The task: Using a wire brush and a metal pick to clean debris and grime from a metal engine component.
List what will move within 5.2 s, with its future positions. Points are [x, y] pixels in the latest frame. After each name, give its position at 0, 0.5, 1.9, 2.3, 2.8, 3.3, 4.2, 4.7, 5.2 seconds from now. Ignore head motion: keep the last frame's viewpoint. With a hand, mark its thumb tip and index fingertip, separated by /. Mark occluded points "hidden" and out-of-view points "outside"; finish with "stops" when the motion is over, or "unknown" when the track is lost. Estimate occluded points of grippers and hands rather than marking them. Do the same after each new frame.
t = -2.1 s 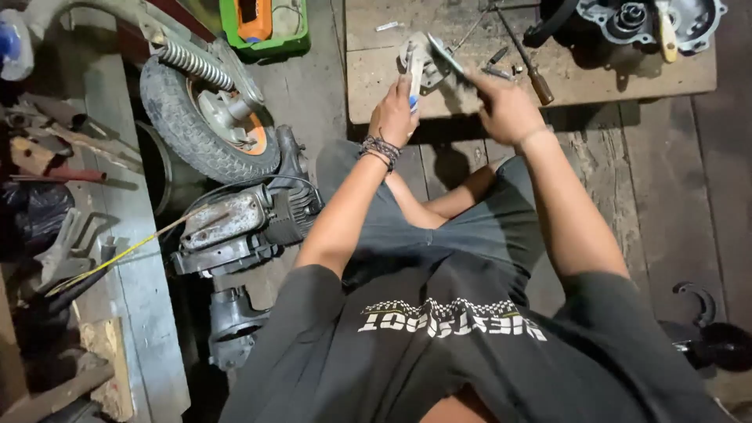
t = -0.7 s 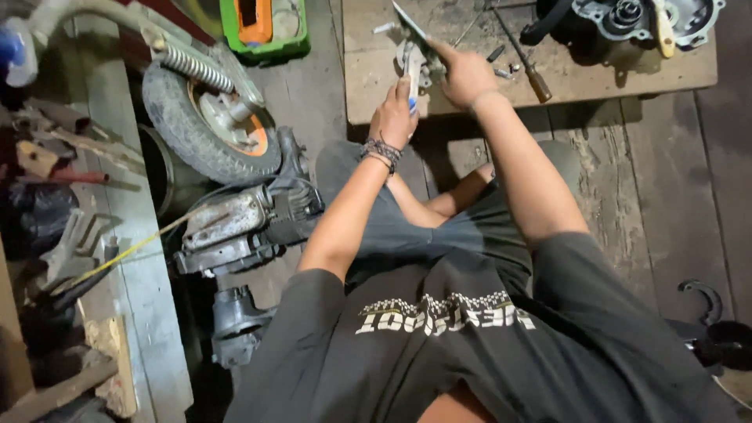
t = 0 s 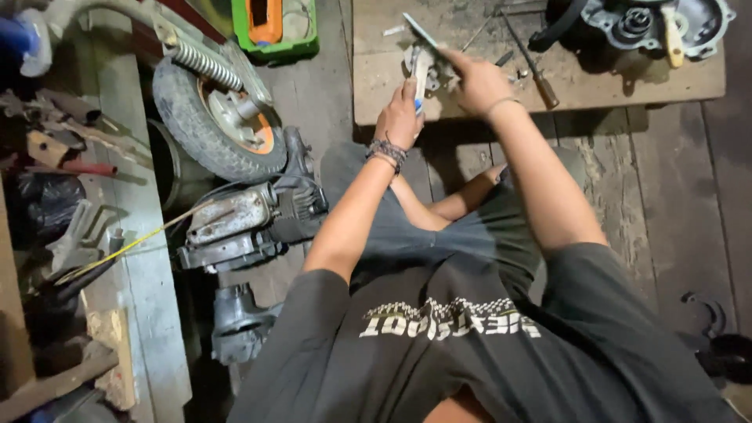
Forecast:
wire brush with red handle: [434, 46] [429, 42] [466, 95] [438, 62] [433, 46] [449, 62] [435, 54] [437, 35] [531, 104]
left hand: [418, 114]/[413, 79] [422, 117]/[416, 82] [426, 127]/[417, 94] [423, 123]/[415, 94] [424, 121]/[416, 93] [427, 130]/[421, 101] [415, 113]/[409, 79] [424, 114]/[417, 76] [385, 93]/[389, 59]
right hand: [465, 87]/[442, 49] [456, 82]/[437, 44] [491, 144]/[481, 109] [459, 103]/[447, 69] [452, 89]/[439, 52] [466, 107]/[455, 69] [461, 97]/[443, 55] [460, 76]/[445, 37] [520, 150]/[535, 114]

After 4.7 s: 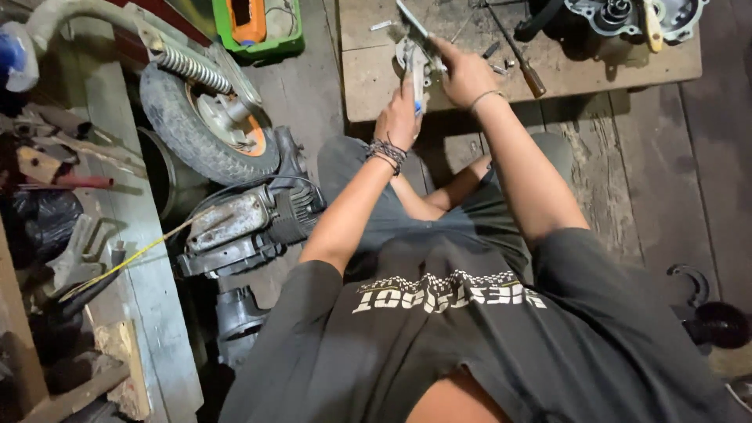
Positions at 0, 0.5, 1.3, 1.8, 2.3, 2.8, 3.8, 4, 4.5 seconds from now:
wire brush with red handle: [425, 34] [521, 98] [492, 114] [497, 105] [465, 60] [438, 50] [423, 55] [439, 65] [443, 59]
grey metal bracket with pedal lever: [417, 63] [407, 56] [405, 59] [412, 60] [412, 71] [414, 74] [413, 85] [407, 88] [406, 86]
left hand: [416, 113]/[408, 75] [377, 94]/[380, 60] [396, 74]/[379, 80] [383, 81]/[380, 62] [405, 88]/[382, 82] [411, 82]/[381, 81] [412, 97]/[386, 95] [405, 99]/[382, 98] [405, 96]/[380, 97]
right hand: [449, 73]/[433, 36] [512, 144]/[526, 107] [493, 158]/[500, 123] [501, 152]/[505, 116] [493, 90]/[488, 72] [460, 57]/[475, 63] [450, 67]/[463, 75] [468, 75]/[480, 81] [470, 71]/[481, 77]

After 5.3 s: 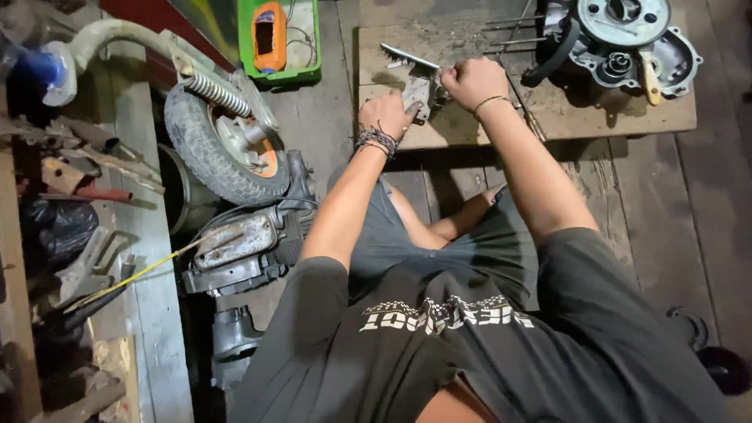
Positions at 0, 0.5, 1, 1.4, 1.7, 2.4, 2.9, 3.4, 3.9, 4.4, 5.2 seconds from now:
wire brush with red handle: [423, 63] [488, 74] [470, 72] [463, 54] [420, 51] [449, 72] [449, 72] [442, 79] [445, 75] [440, 88] [424, 91]
grey metal bracket with pedal lever: [417, 94] [416, 87] [413, 89] [412, 84] [410, 86] [411, 87] [411, 86] [409, 79] [413, 75] [414, 83] [408, 80]
left hand: [417, 104]/[393, 106] [412, 102]/[389, 104] [410, 100]/[387, 103] [409, 97]/[384, 102] [413, 95]/[386, 103] [412, 95]/[386, 101] [392, 101]/[384, 97] [387, 97]/[380, 97] [391, 92]/[385, 94] [398, 101]/[388, 99] [396, 101]/[387, 97]
right hand: [447, 70]/[461, 84] [511, 84]/[528, 91] [500, 78]/[515, 81] [492, 64]/[509, 69] [446, 59]/[458, 74] [472, 86]/[479, 92] [469, 92]/[475, 98] [443, 101]/[440, 118] [446, 103]/[441, 114] [441, 113]/[443, 116] [431, 117]/[430, 124]

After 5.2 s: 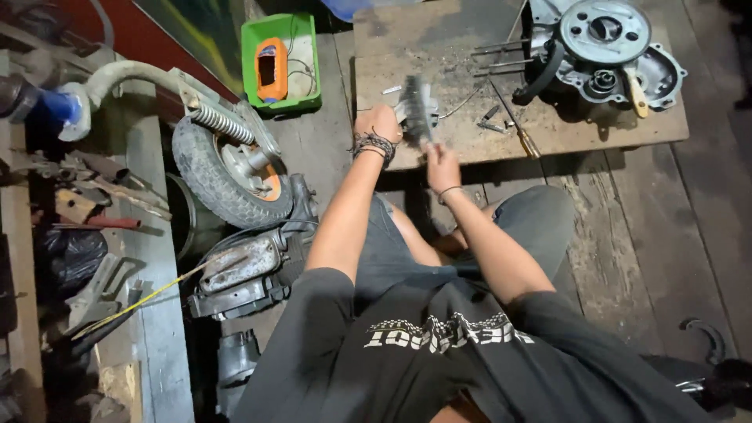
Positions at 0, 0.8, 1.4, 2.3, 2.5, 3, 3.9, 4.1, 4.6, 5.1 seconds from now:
wire brush with red handle: [421, 120] [418, 99] [414, 106] [420, 114] [442, 107] [441, 113] [443, 99] [421, 96] [409, 96] [402, 91]
grey metal bracket with pedal lever: [405, 110] [404, 108] [412, 110] [415, 126] [413, 129] [412, 125] [407, 124] stops
left hand: [394, 130]/[385, 127] [389, 124]/[384, 125] [391, 126]/[385, 126] [401, 145]/[394, 148] [399, 144]/[391, 148] [395, 141]/[389, 145] [388, 138]/[385, 139] stops
right hand: [428, 144]/[427, 151] [423, 130]/[420, 139] [423, 134]/[422, 146] [430, 142]/[435, 144] [444, 133]/[448, 144] [452, 139]/[454, 149] [465, 101]/[483, 105] [448, 93]/[470, 99] [433, 94]/[451, 94] [424, 89]/[444, 92]

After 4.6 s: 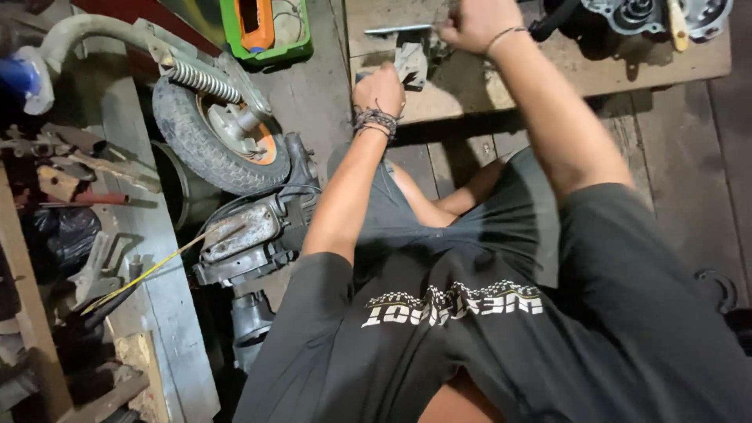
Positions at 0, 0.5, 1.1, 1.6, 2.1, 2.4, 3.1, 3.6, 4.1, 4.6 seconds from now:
wire brush with red handle: [414, 28] [405, 23] [441, 30] [417, 32] [411, 30] [408, 29] [400, 26] [393, 32] [390, 19] outside
grey metal bracket with pedal lever: [410, 62] [410, 60] [410, 66] [410, 60] [411, 47] [411, 45] [411, 57] [406, 61] [406, 57] [406, 46]
right hand: [442, 24]/[461, 24] [430, 20]/[453, 22] [469, 22]/[495, 24] [454, 20]/[478, 25] unknown

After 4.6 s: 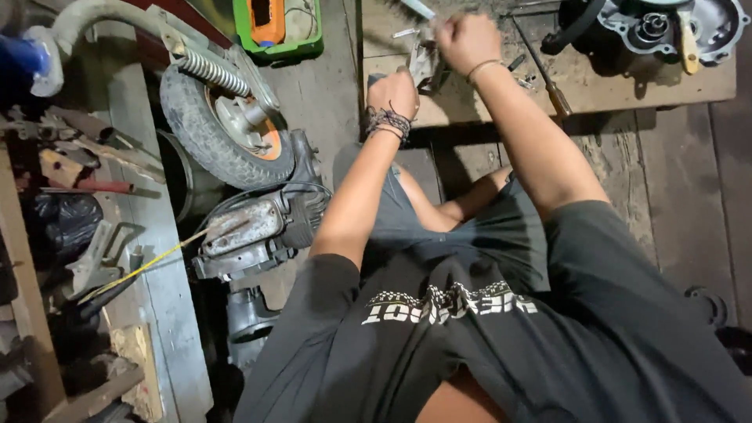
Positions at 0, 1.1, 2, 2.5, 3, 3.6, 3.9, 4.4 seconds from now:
wire brush with red handle: [421, 9] [441, 26] [422, 38] outside [448, 9] [466, 15] [455, 48] [464, 52]
grey metal bracket with pedal lever: [422, 62] [429, 86] [426, 82] [427, 68] [425, 80] [428, 75] [421, 68] [420, 66]
left hand: [405, 95]/[403, 94] [412, 112]/[406, 113] [412, 108]/[405, 107] [409, 100]/[404, 100] [404, 101]/[400, 100] [404, 99]/[398, 98] [404, 95]/[397, 96] [400, 90]/[391, 90]
right hand: [439, 37]/[456, 48] [461, 57]/[468, 71] [455, 56]/[461, 70] [462, 31]/[473, 49] [467, 36]/[477, 49] [476, 34]/[487, 50] [467, 84]/[467, 101] [470, 82]/[454, 106]

